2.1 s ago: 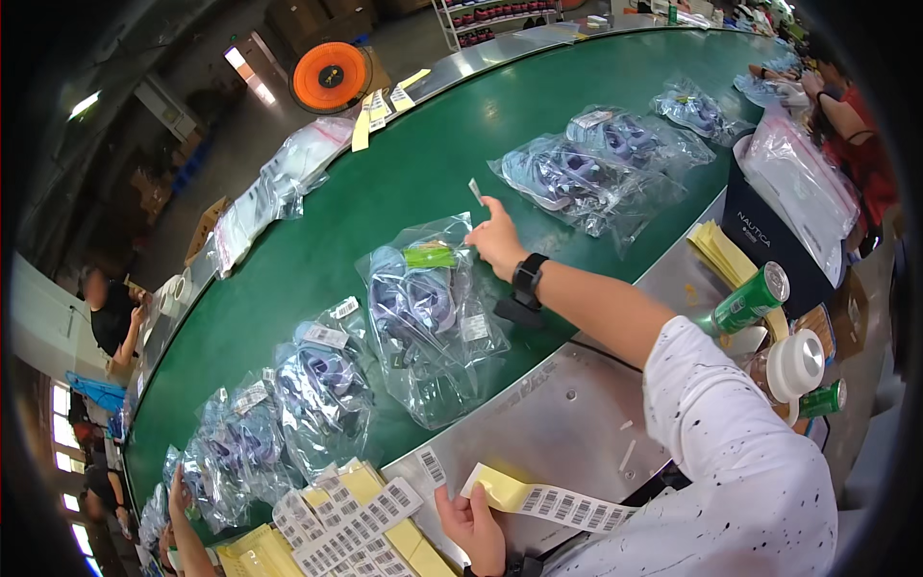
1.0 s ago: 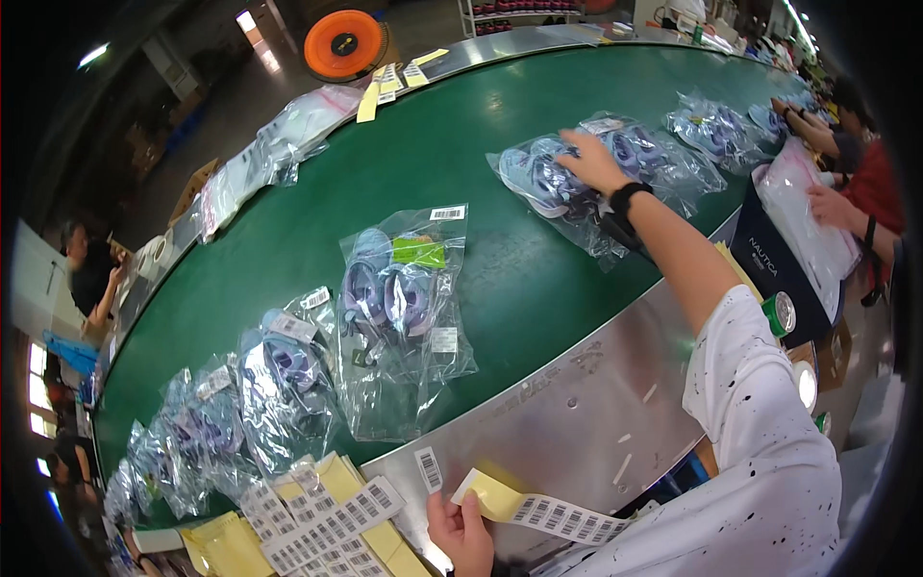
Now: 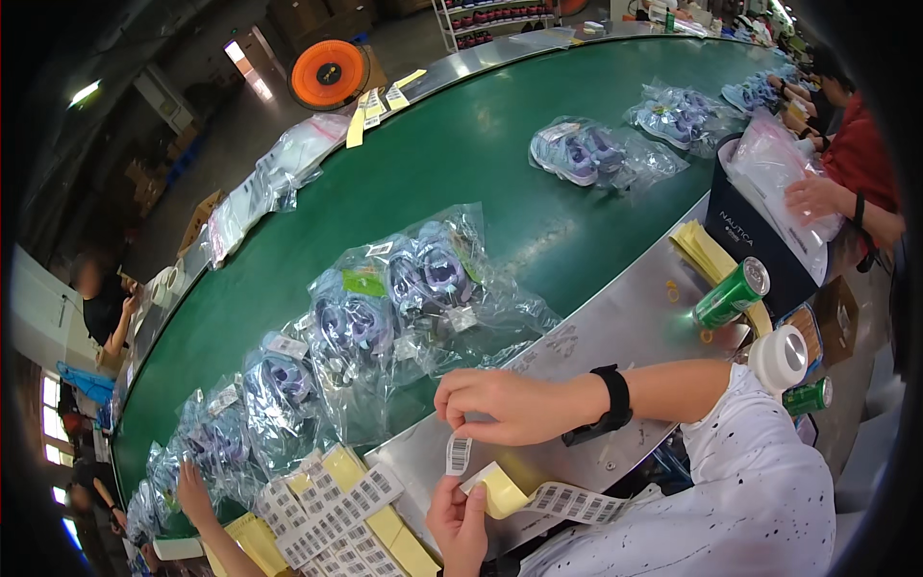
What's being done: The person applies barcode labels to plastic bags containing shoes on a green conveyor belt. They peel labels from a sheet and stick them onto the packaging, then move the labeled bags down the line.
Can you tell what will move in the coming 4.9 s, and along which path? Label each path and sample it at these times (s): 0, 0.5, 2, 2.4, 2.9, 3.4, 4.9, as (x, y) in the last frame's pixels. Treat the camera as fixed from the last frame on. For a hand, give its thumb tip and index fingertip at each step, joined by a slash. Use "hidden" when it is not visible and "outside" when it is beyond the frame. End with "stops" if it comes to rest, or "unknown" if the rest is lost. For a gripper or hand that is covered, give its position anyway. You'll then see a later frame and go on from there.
barcode label strip with yellow backing: (537, 498) (531, 499) (534, 490) (535, 487) (539, 486) (533, 485) (494, 504)
bagged blue shoes with white tag: (591, 154) (591, 154) (591, 154) (591, 154) (558, 171) (461, 257) (400, 307)
white barcode label: (457, 454) (452, 448) (446, 221) (442, 237) (441, 240) hidden hidden
right hand: (465, 434)/(472, 425) (462, 422)/(458, 408) (454, 212)/(459, 214) (455, 224)/(456, 225) (529, 154)/(528, 145) (481, 276)/(472, 240) (508, 479)/(501, 478)

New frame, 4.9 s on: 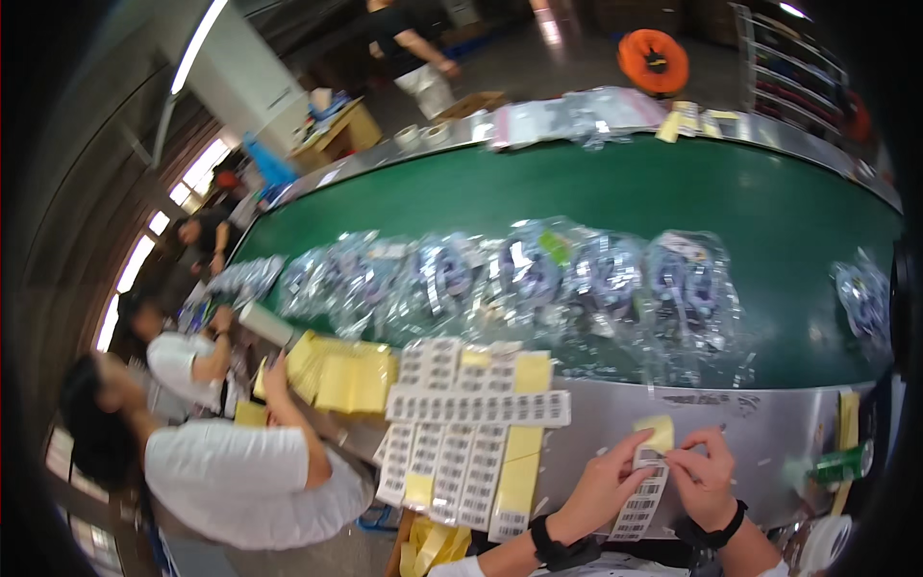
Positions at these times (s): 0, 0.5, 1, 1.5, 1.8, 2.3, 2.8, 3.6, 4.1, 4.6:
barcode label strip with yellow backing: (643, 479) (622, 470) (616, 466) (624, 471) (627, 468) (635, 454) (648, 477) (650, 475) (644, 480) (640, 485)
bagged blue shoes with green and brown tags: (862, 300) (862, 300) (862, 300) (862, 300) (862, 300) (870, 301) (797, 295) (797, 295) (797, 295) (764, 298)
white barcode label: hidden (755, 257) (690, 235) (687, 241) (701, 250) hidden hidden hidden hidden hidden
white barcode label: hidden hidden hidden hidden hidden hidden hidden (707, 389) (756, 213) (793, 255)
left hand: (644, 471)/(646, 438) (616, 462)/(608, 430) (607, 475)/(605, 454) (614, 477)/(612, 457) (617, 469)/(610, 444) (630, 456)/(617, 424) (637, 459)/(640, 448) (641, 453)/(635, 425) (630, 455)/(624, 433) (626, 460)/(623, 437)
right hand: (674, 464)/(675, 458) (763, 266)/(761, 265) (695, 231)/(691, 237) (692, 242)/(691, 235) (744, 250)/(744, 234) (834, 309)/(832, 302) (668, 451)/(666, 443) (755, 380)/(757, 371) (758, 263)/(766, 225) (784, 273)/(794, 262)

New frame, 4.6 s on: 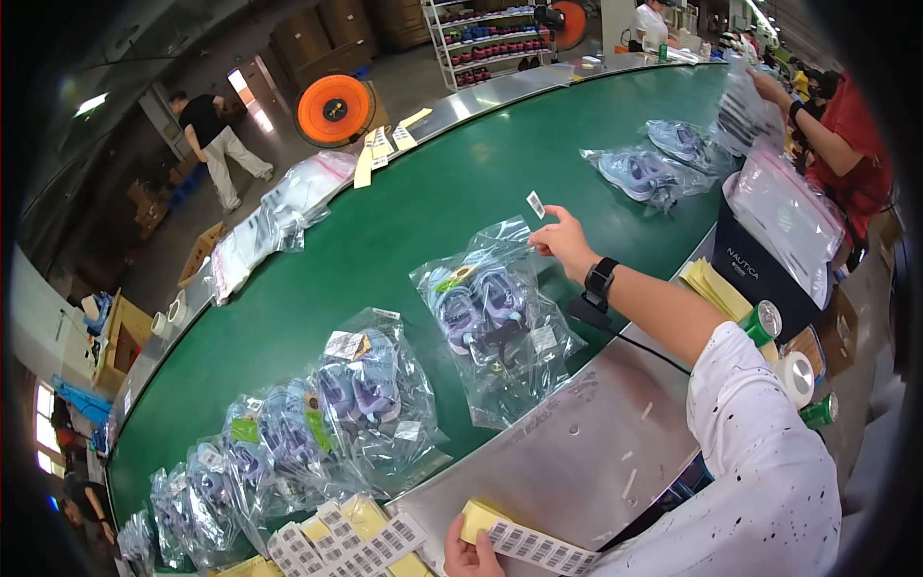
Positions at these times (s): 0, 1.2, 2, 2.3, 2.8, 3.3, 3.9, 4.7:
barcode label strip with yellow backing: (519, 541) (526, 530) (515, 523) (527, 535) (518, 552) (527, 554) (523, 528) (533, 528)
bagged blue shoes with green and brown tags: (490, 317) (490, 323) (356, 387) stops
bagged blue shoes with barcode tag: (642, 175) (642, 175) (620, 191) (503, 269) (446, 306) stops
white barcode label: (535, 205) (487, 246) (471, 252) hidden hidden hidden hidden hidden
white barcode label: hidden hidden hidden hidden hidden hidden (505, 409) (456, 254)
left hand: (484, 534)/(466, 516) (493, 527)/(476, 511) (497, 526)/(472, 509) (501, 525)/(464, 504) (488, 542)/(479, 532) (504, 536)/(500, 528) (503, 521)/(468, 498) (504, 524)/(482, 508)
right hand: (532, 233)/(539, 211) (491, 243)/(491, 238) (603, 219)/(603, 215) (461, 315)/(460, 307) (517, 531)/(509, 522) (525, 525)/(522, 520) (536, 377)/(541, 373) (464, 243)/(470, 244)

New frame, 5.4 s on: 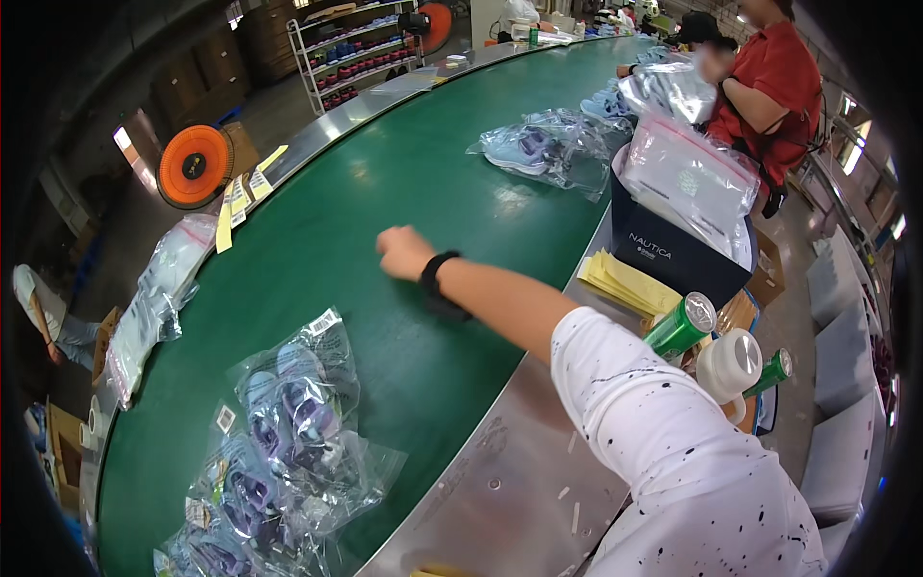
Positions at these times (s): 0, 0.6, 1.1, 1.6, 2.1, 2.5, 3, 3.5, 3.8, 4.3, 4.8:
barcode label strip with yellow backing: (440, 571) outside outside outside outside outside outside outside outside outside outside
bagged blue shoes with green tag: (537, 150) (523, 156) (324, 452) stops
white barcode label: hidden hidden hidden outside outside outside outside (338, 353) (337, 361) (330, 375) (244, 436)
left hand: outside outside outside outside outside outside outside outside outside outside outside/(441, 571)
right hand: (386, 258)/(382, 253) (496, 191)/(500, 189) outside/(448, 573) outside outside outside (501, 555)/(501, 552) (355, 317)/(357, 318) (343, 339)/(347, 342) (338, 356)/(341, 328) (368, 469)/(366, 453)

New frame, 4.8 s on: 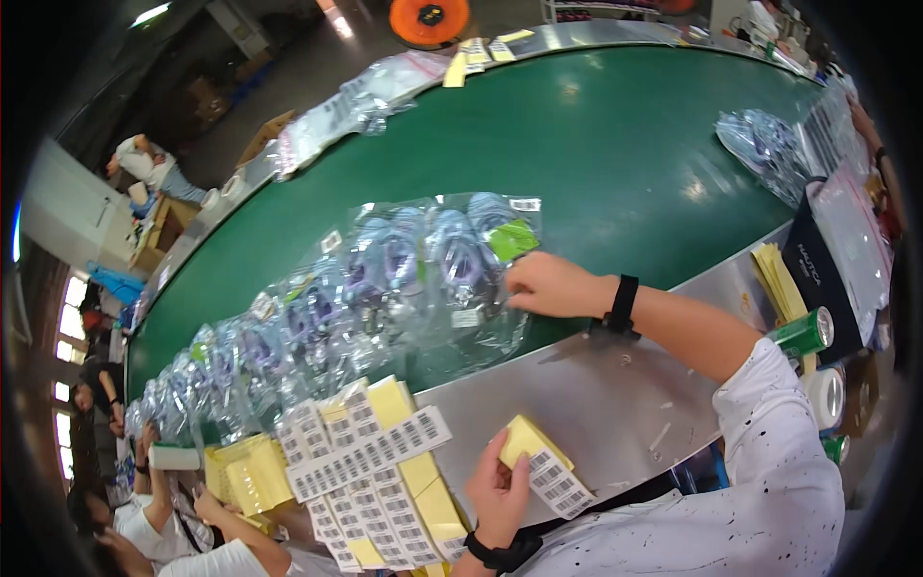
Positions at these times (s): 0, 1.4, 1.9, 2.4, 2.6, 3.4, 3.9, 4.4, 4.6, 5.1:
barcode label strip with yellow backing: (545, 467) (516, 484) (498, 405) (533, 409) hidden hidden hidden (524, 446) (522, 451) (525, 454)
bagged blue shoes with green and brown tags: (761, 147) (761, 147) (761, 147) (761, 147) (744, 156) (735, 158) (722, 162) (644, 190) (493, 259) (493, 259)
white barcode label: hidden hidden hidden (701, 104) (769, 129) (777, 147) (777, 151) (582, 107) (417, 184) (592, 167)
left hand: (525, 459)/(506, 434) (509, 477)/(488, 444) (499, 440)/(462, 404) (507, 449)/(475, 420) (501, 449)/(467, 419) (500, 449)/(467, 417) (500, 450)/(466, 420) (505, 455)/(480, 423) stops
right hand: (512, 301)/(517, 289) (519, 471)/(527, 464) (530, 447)/(540, 441) (651, 146)/(681, 124) (714, 163)/(747, 143) (724, 178)/(756, 156) (728, 182)/(757, 163) (582, 169)/(583, 126) (478, 245)/(458, 178) (595, 171)/(603, 172)

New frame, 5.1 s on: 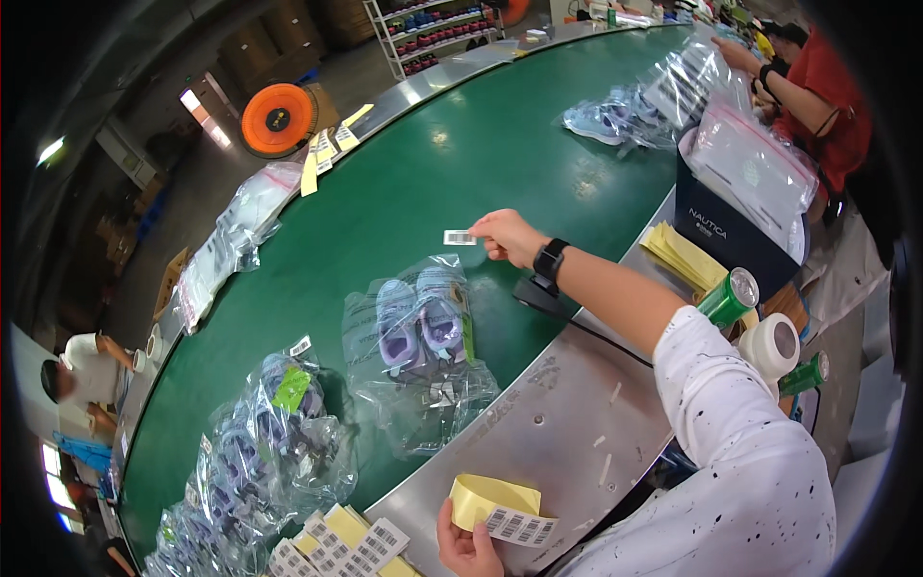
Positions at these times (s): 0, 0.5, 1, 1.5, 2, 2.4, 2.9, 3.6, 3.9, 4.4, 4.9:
barcode label strip with yellow backing: (499, 512) (503, 520) (504, 519) (506, 516) (506, 513) (510, 516) (501, 521) (499, 535) (456, 537) (490, 539) (496, 539)
bagged blue shoes with green and brown tags: (421, 343) (421, 343) (421, 343) (421, 343) (421, 343) (310, 386) (286, 393) stops
bagged blue shoes: (613, 120) (613, 120) (613, 120) (613, 120) (613, 120) (613, 120) (613, 120) (466, 279) (389, 376) stops
white barcode label: (460, 238) (437, 255) (429, 269) (420, 288) (283, 330) stops
white barcode label: hidden hidden hidden hidden hidden hidden hidden hidden (466, 546) (483, 534) (440, 292)
left hand: (481, 523)/(453, 502) (478, 529)/(453, 510) (480, 526)/(457, 509) (483, 524)/(460, 508) (487, 520)/(459, 501) (493, 514)/(464, 495) (474, 533)/(453, 515) (465, 532)/(452, 515) (433, 549)/(424, 537) (483, 544)/(467, 530) (481, 537)/(451, 517)
right hand: (470, 231)/(478, 229) (440, 253)/(454, 250) (431, 266)/(447, 258) (422, 287)/(429, 281) (428, 316)/(432, 311) (322, 358)/(323, 353) (535, 191)/(537, 187) (435, 329)/(428, 321) (478, 543)/(494, 525) (496, 528)/(496, 523) (471, 348)/(463, 313)

